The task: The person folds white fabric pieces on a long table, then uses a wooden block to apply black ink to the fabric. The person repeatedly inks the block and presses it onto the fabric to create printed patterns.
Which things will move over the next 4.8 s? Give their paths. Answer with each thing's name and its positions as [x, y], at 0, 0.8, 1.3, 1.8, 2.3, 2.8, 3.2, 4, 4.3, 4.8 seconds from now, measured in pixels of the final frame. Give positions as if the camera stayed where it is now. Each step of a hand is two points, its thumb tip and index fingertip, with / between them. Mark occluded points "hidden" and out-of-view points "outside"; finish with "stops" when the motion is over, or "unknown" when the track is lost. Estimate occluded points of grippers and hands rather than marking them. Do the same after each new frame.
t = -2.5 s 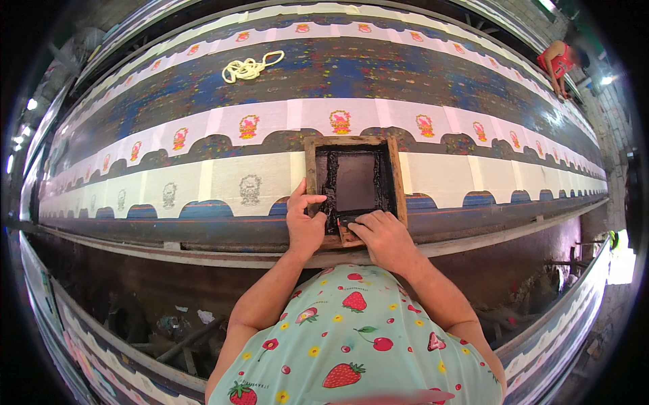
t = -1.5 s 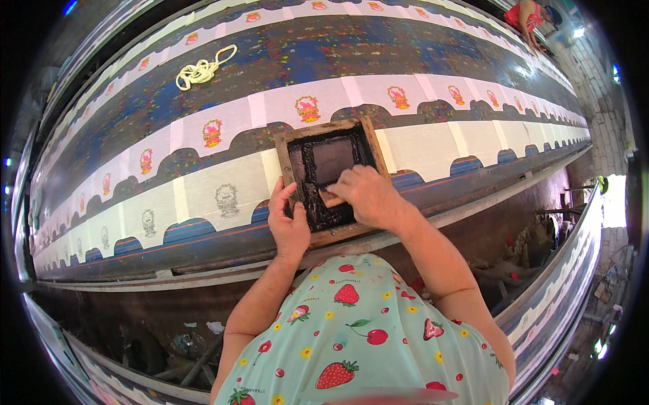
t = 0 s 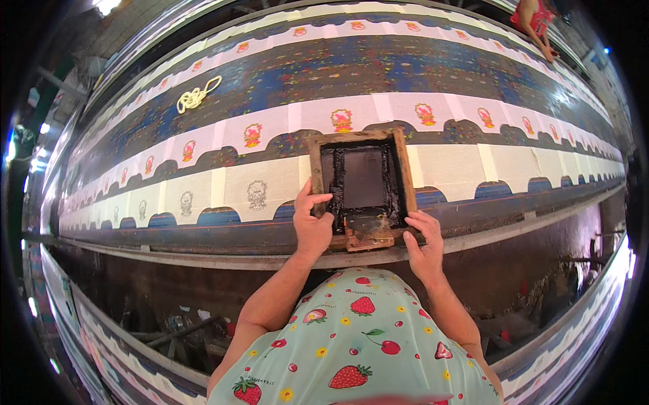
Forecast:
wooden screen printing frame: [363, 186] [368, 185] [368, 190] [367, 186] [365, 185] [436, 178] [456, 179] [452, 179] stops
small wooden squeegee: [368, 231] [374, 222] [365, 153] [370, 225] [371, 231] [442, 222] [464, 217] [467, 188] [457, 149] [464, 215]
left hand: [326, 215]/[329, 198] [337, 213]/[337, 194] [334, 208]/[337, 190] [339, 210]/[335, 189] [331, 214]/[333, 194] [397, 206]/[403, 189] [419, 205]/[424, 189] [426, 207]/[431, 192] [421, 203]/[422, 184] [422, 203]/[420, 183]
right hand: [406, 234]/[408, 219] [390, 226]/[374, 216] [379, 154]/[365, 147] [386, 231]/[368, 219] [410, 229]/[413, 213] [473, 223]/[475, 207] [489, 219]/[492, 207] [479, 187]/[467, 183] [464, 152]/[453, 145] [472, 225]/[463, 212]

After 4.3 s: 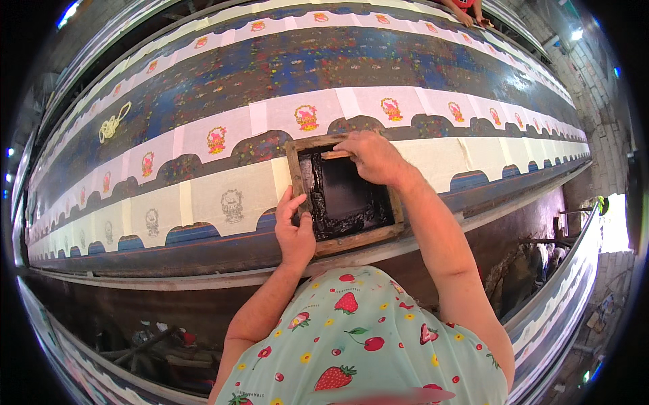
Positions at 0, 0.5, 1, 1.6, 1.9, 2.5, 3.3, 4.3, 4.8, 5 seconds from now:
wooden screen printing frame: [345, 192] [342, 189] [347, 183] [423, 172] [431, 174] [423, 174] [423, 175] [462, 162] [488, 164] [488, 164]
small wooden squeegee: [342, 154] [350, 231] [361, 234] [436, 214] [443, 211] [442, 204] [437, 198] [471, 203] [496, 195] [496, 195]
left hand: [307, 216]/[304, 197] [308, 216]/[302, 195] [309, 220]/[310, 198] [390, 203]/[395, 186] [397, 202]/[401, 186] [395, 199]/[397, 182] [396, 197]/[394, 180] [433, 193]/[438, 177] [467, 187]/[472, 174] [466, 187]/[471, 174]
right hand: [354, 155]/[340, 149] [364, 239]/[351, 227] [396, 227]/[397, 211] [458, 213]/[460, 199] [461, 216]/[464, 204] [452, 204]/[441, 199] [446, 206]/[436, 196] [491, 202]/[490, 191] [512, 196]/[510, 186] [511, 197]/[510, 187]

